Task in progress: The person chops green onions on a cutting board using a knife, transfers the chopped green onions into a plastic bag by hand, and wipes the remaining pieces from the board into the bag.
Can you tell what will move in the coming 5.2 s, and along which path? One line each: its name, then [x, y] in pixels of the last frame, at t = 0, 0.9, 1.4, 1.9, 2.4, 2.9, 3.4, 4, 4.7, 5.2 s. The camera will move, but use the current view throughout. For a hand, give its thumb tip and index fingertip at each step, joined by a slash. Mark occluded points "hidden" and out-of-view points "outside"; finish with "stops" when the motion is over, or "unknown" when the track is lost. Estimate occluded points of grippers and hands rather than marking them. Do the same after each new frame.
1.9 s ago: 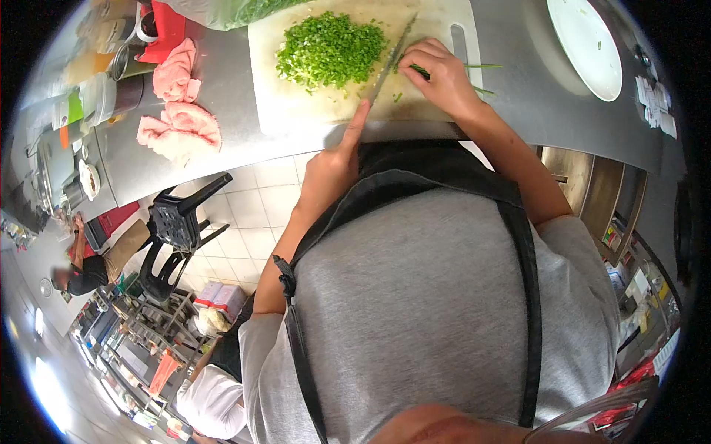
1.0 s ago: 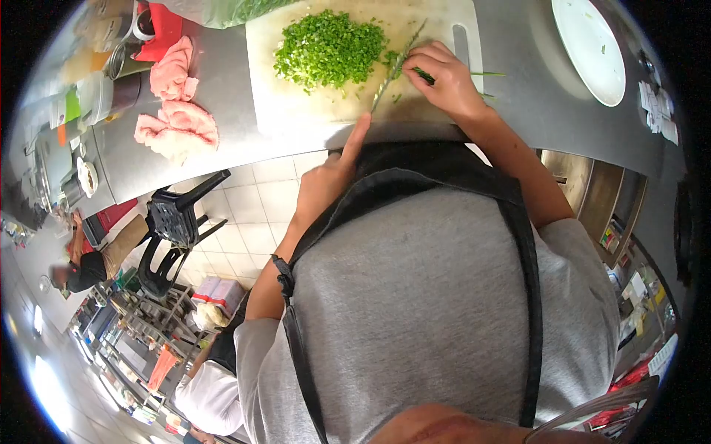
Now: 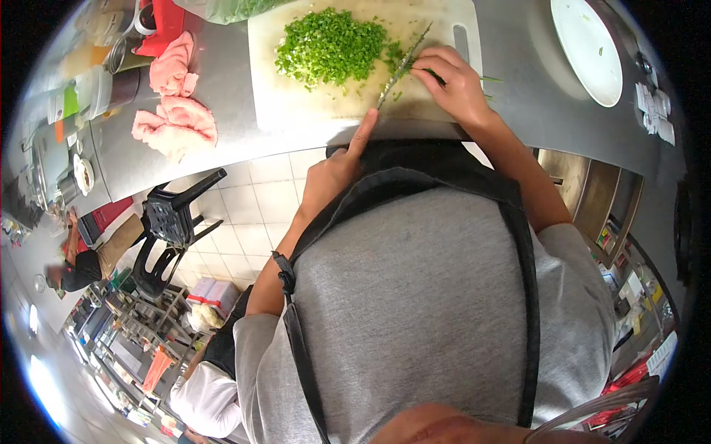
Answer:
kitchen knife: [396, 75] [402, 75] [408, 64] [388, 70] [392, 75] [394, 75] [398, 67] [397, 76] [398, 75] [404, 74]
left hand: [355, 167]/[367, 111] [360, 163]/[374, 112] [361, 144]/[381, 97] [345, 155]/[365, 109] [345, 157]/[368, 113] [348, 160]/[365, 111] [352, 156]/[371, 103] [354, 164]/[368, 109] [353, 160]/[369, 110] [360, 159]/[375, 108]

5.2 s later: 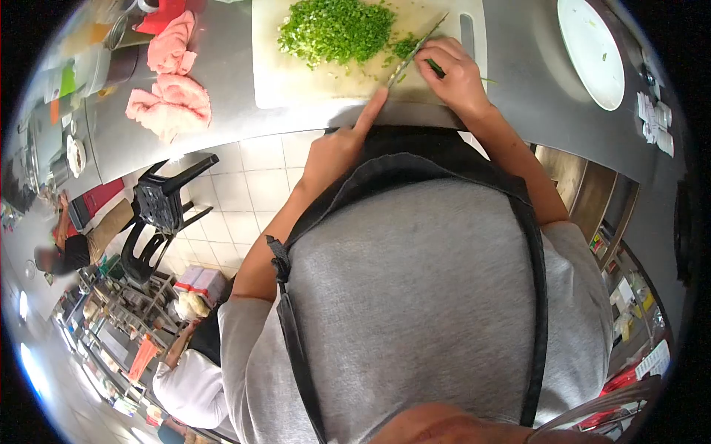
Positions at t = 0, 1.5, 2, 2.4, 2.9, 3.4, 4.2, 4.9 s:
kitchen knife: [408, 59] [400, 52] [397, 52] [404, 59] [428, 84] [435, 74] [389, 71] [388, 67]
left hand: [357, 142]/[376, 90] [348, 131]/[367, 85] [339, 132]/[358, 82] [341, 140]/[365, 89] [367, 160]/[390, 113] [371, 141]/[399, 99] [344, 147]/[356, 103] [346, 141]/[357, 98]
right hand: [421, 61]/[422, 55] [435, 76]/[450, 50] [432, 73]/[439, 47] [444, 80]/[451, 57] [454, 76]/[458, 69] [451, 83]/[455, 82] [438, 70]/[449, 49] [450, 72]/[453, 50]

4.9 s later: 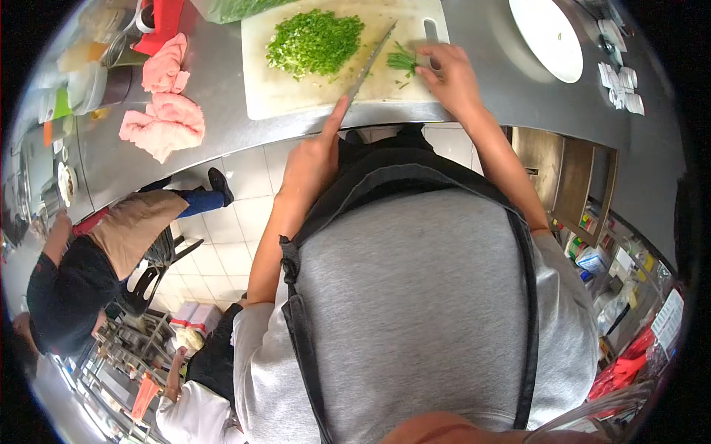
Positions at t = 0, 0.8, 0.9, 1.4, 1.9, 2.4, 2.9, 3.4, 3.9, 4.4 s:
kitchen knife: [366, 69] [369, 70] [373, 71] [377, 71] [368, 71] [363, 79] [363, 79] [352, 84] [357, 85] [367, 85]
left hand: [334, 140]/[341, 98] [332, 144]/[344, 100] [332, 145]/[345, 102] [339, 146]/[352, 102] [332, 147]/[344, 103] [326, 157]/[337, 114] [327, 161]/[337, 116] [322, 164]/[328, 119] [327, 161]/[333, 119] [332, 162]/[344, 117]
right hand: [419, 69]/[419, 49] [404, 69]/[404, 50] [402, 72]/[401, 54] [401, 71]/[406, 57] [401, 68]/[403, 56] [397, 66]/[402, 56] [402, 59]/[407, 51] [407, 63]/[407, 53] [399, 71]/[395, 54] [396, 73]/[398, 62]

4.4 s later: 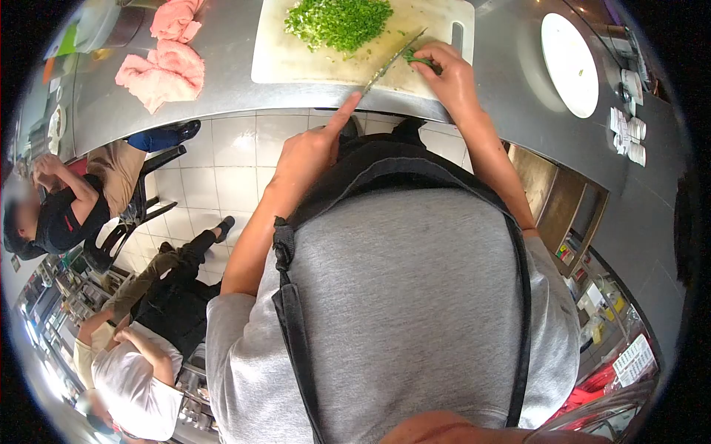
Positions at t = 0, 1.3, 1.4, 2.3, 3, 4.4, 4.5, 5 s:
kitchen knife: [383, 69] [396, 59] [390, 59] [395, 67] [380, 53] [394, 66] [396, 64] [380, 56]
left hand: [329, 139]/[353, 96] [341, 123]/[372, 77] [334, 128]/[364, 80] [335, 134]/[367, 90] [327, 114]/[355, 71] [334, 136]/[367, 90] [335, 131]/[369, 85] [328, 118]/[357, 76]

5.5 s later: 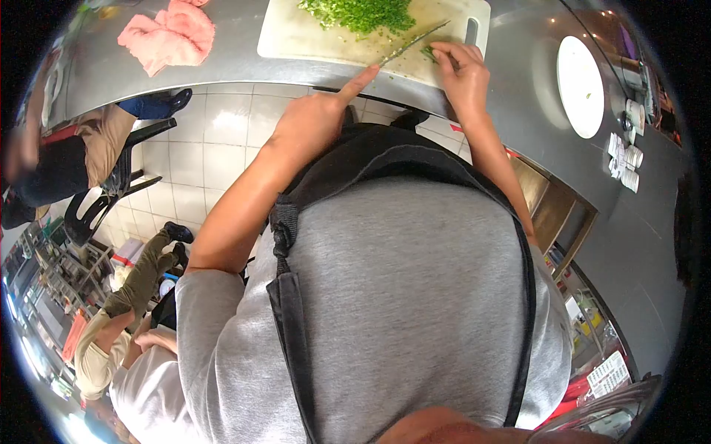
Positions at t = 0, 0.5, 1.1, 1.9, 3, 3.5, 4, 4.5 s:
kitchen knife: [403, 49] [407, 55] [406, 56] [411, 56] [416, 54] [417, 56] [418, 59] [423, 59]
bunch of green onion stalks: [437, 55] [435, 55] [432, 54] [444, 57] [444, 62] [450, 64] stops
left hand: [331, 112]/[372, 67] [336, 117]/[375, 73] [336, 117]/[375, 74] [332, 121]/[377, 77] [334, 114]/[383, 70] [339, 109]/[384, 72] [336, 118]/[384, 77] [349, 117]/[391, 74]

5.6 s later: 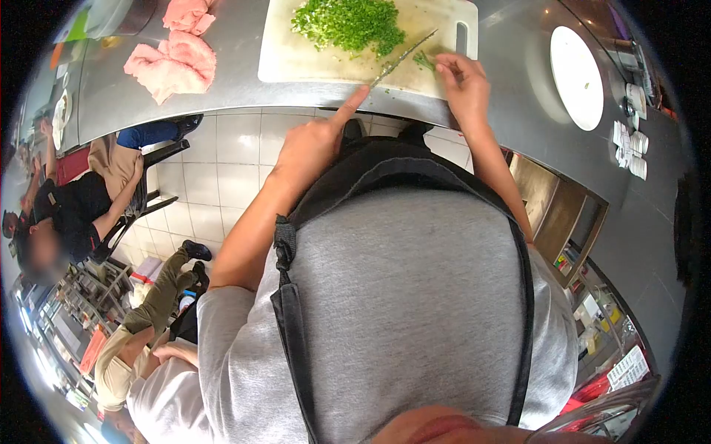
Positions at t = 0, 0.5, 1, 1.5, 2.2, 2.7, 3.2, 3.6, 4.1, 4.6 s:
kitchen knife: [394, 63] [405, 77] [407, 67] [395, 66] [400, 68] [408, 60] [408, 61] [405, 66] [410, 60] [404, 62]
left hand: [337, 129]/[361, 89] [332, 144]/[371, 98] [346, 131]/[374, 90] [338, 132]/[363, 91] [336, 137]/[369, 93] [345, 123]/[379, 79] [345, 124]/[378, 83] [340, 128]/[375, 86] [346, 123]/[380, 80] [348, 120]/[375, 82]
right hand: [437, 67]/[439, 60] [435, 69]/[439, 64] [435, 74]/[439, 74] [425, 60]/[430, 55] stops

